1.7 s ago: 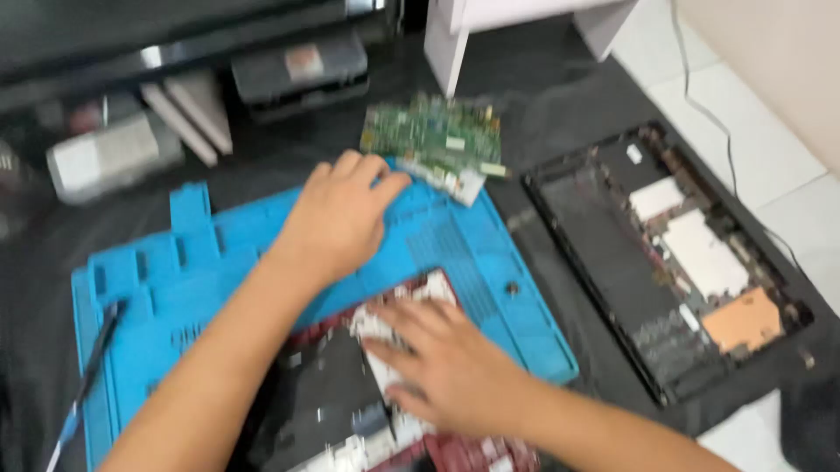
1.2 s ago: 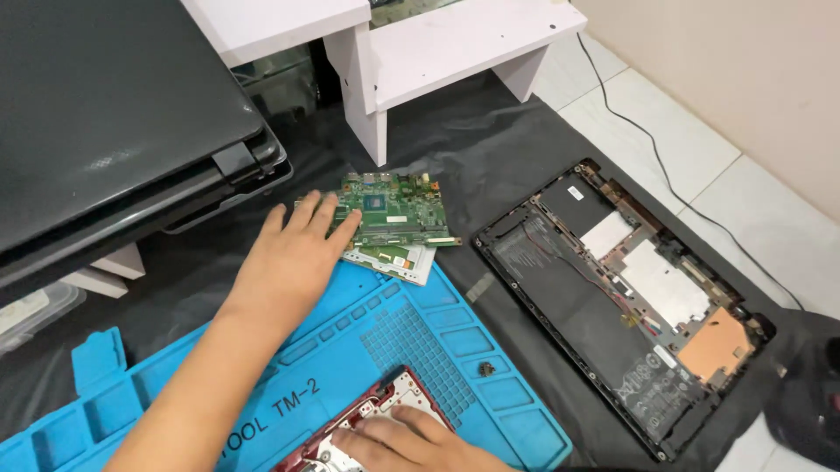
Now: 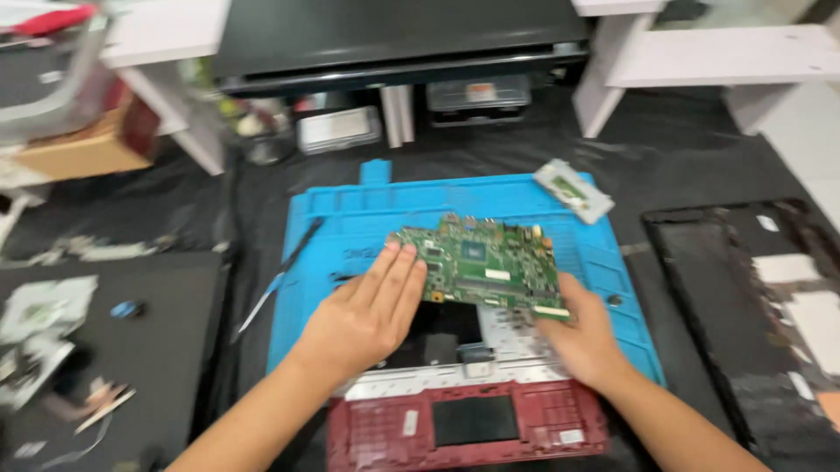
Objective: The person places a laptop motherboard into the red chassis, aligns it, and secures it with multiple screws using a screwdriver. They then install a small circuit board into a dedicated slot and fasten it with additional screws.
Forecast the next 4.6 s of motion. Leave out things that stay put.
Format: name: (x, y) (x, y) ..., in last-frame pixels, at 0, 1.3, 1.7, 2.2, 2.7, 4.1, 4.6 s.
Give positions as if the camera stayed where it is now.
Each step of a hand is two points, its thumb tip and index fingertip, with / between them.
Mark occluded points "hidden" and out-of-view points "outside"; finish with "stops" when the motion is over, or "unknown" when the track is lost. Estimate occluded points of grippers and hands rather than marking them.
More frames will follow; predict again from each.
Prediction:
green laptop motherboard: (478, 265) (413, 296) (398, 305) (396, 312) (390, 317) (386, 323) (386, 326)
left hand: (402, 294)/(414, 260) (364, 349)/(348, 283) (333, 333)/(330, 284) (334, 332)/(334, 292) (326, 328)/(327, 299) (327, 325)/(325, 302) (317, 325)/(314, 315)
right hand: (541, 323)/(534, 283) (505, 336)/(498, 314) (497, 361)/(477, 317) (496, 381)/(469, 322) (496, 389)/(469, 325) (493, 391)/(466, 333) (495, 387)/(470, 337)

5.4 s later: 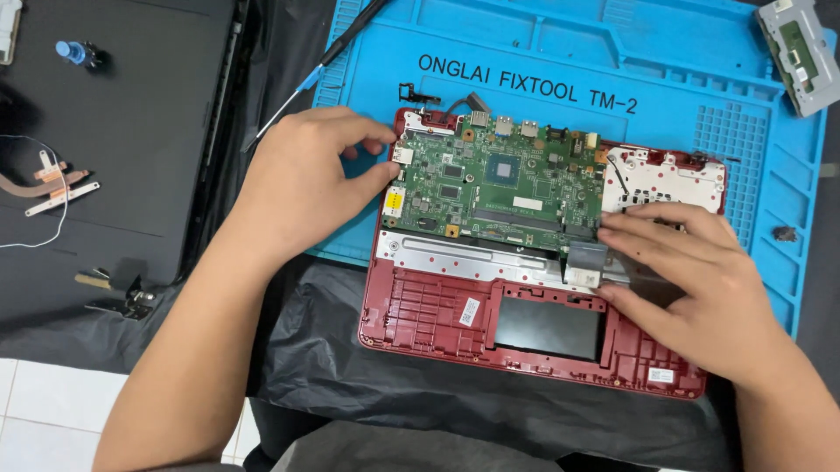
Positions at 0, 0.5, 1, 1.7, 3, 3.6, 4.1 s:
green laptop motherboard: (496, 184) (492, 183) (492, 184) (492, 185) (485, 193) stops
left hand: (391, 168)/(385, 142) (391, 175)/(389, 148) (390, 175)/(391, 147) (401, 172)/(396, 137) (522, 347)/(539, 271) (518, 343)/(545, 276) (521, 355)/(553, 296)
right hand: (607, 289)/(605, 232) (604, 295)/(601, 233) (600, 299)/(598, 240) (600, 304)/(599, 245) (584, 304)/(585, 277) (579, 301)/(593, 290) (583, 303)/(605, 292)

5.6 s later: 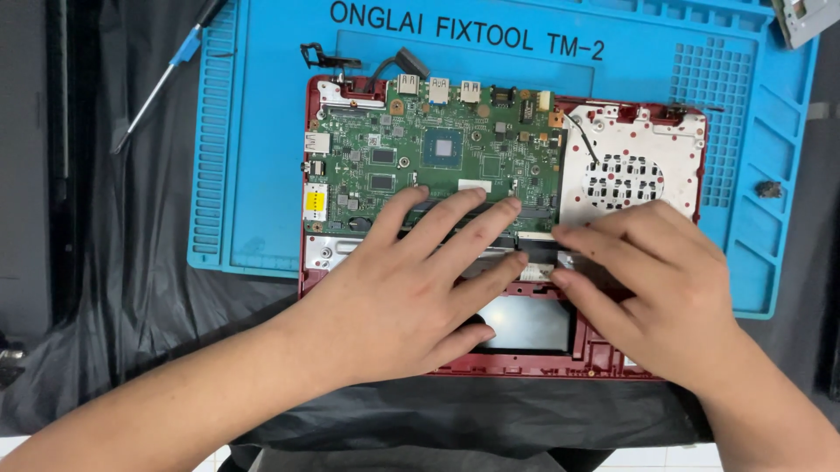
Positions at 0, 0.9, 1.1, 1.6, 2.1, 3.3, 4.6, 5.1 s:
left hand: (487, 337)/(511, 259) (489, 335)/(499, 249) (485, 321)/(490, 227) (482, 325)/(494, 233) (483, 321)/(498, 222) (481, 315)/(497, 214) (470, 361)/(514, 234) (469, 362)/(522, 240)
right hand: (559, 277)/(562, 238) (557, 284)/(556, 244) (551, 295)/(551, 244) (554, 302)/(560, 243) outside (682, 168)/(741, 82) (686, 170)/(714, 112) (731, 182)/(751, 108)

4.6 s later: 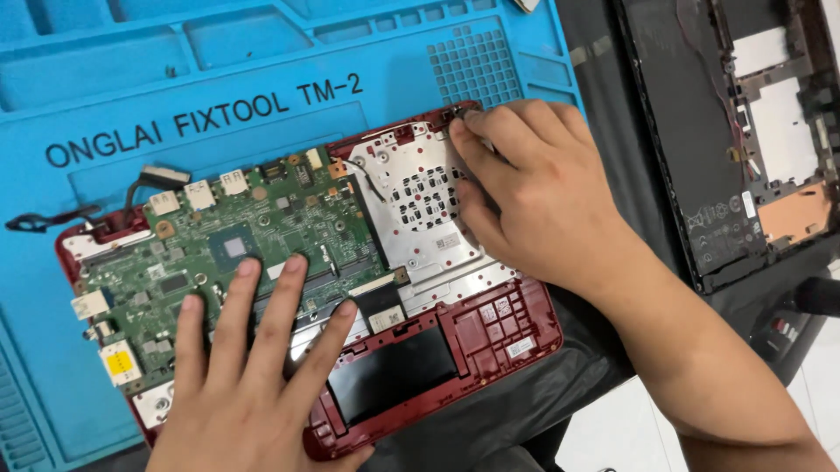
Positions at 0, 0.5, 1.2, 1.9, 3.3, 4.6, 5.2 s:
left hand: (367, 442)/(346, 305) (366, 443)/(350, 310) (362, 445)/(351, 319) (358, 445)/(350, 318) outside/(329, 304) (340, 458)/(330, 304) (350, 463)/(334, 305)
right hand: (465, 185)/(457, 132) (503, 183)/(480, 121) (480, 198)/(467, 132) (492, 166)/(487, 118) (251, 205)/(169, 154) (165, 278)/(91, 246) (247, 312)/(182, 257)

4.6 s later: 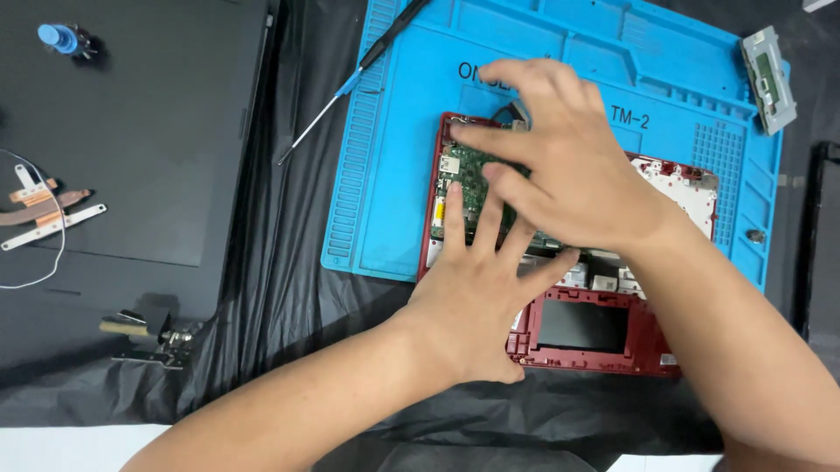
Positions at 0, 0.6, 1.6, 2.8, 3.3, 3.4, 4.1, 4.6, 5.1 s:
black and blue screwdriver: (357, 75) (357, 75) hidden (345, 12) (701, 289) (778, 293) outside outside outside
left hand: (514, 376)/(578, 249) (526, 381)/(584, 250) (450, 129)/(449, 60) (313, 64)/(322, 29) (648, 308)/(685, 283) (687, 301)/(725, 275) (770, 241)/(779, 233) (762, 238)/(769, 237) (766, 236)/(762, 233)
right hand: (495, 173)/(462, 129) (541, 222)/(528, 163) (617, 274)/(623, 231) (606, 261)/(619, 230) (753, 300)/(705, 247) outside/(828, 270) outside outside outside

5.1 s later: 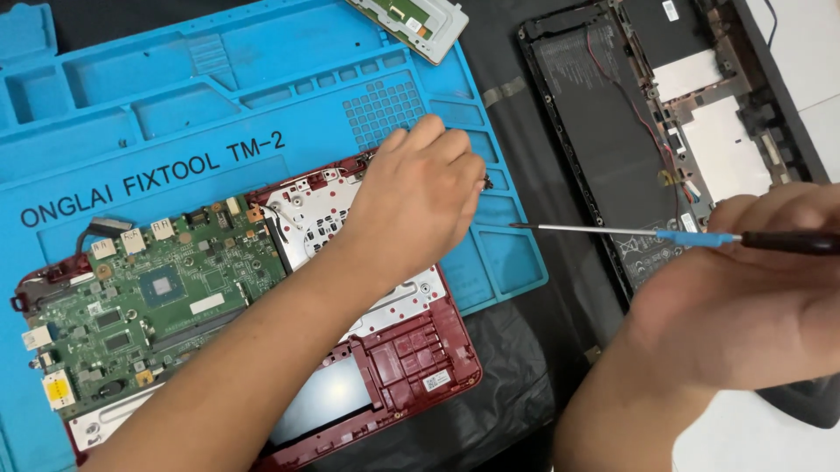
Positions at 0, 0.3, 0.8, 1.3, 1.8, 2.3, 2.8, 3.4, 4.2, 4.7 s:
black and blue screwdriver: (728, 239) (722, 235) (723, 234) (720, 234) (710, 228) (713, 228) (709, 222) (715, 217) (707, 215) (684, 205)
left hand: (475, 187)/(468, 186) (465, 187)/(460, 192) (471, 187)/(463, 188) (481, 191)/(473, 192) (480, 199)/(478, 186) (482, 210)/(478, 195) (474, 201)/(466, 202) (464, 193)/(469, 180) (464, 175)/(453, 176) (473, 178)/(464, 176)
right hand: outside/(770, 257) outside/(764, 257) outside/(767, 249) outside/(763, 247) outside/(755, 247) outside/(759, 241) outside/(750, 231) (622, 202)/(594, 196) (786, 206)/(719, 202) (832, 207)/(754, 206)

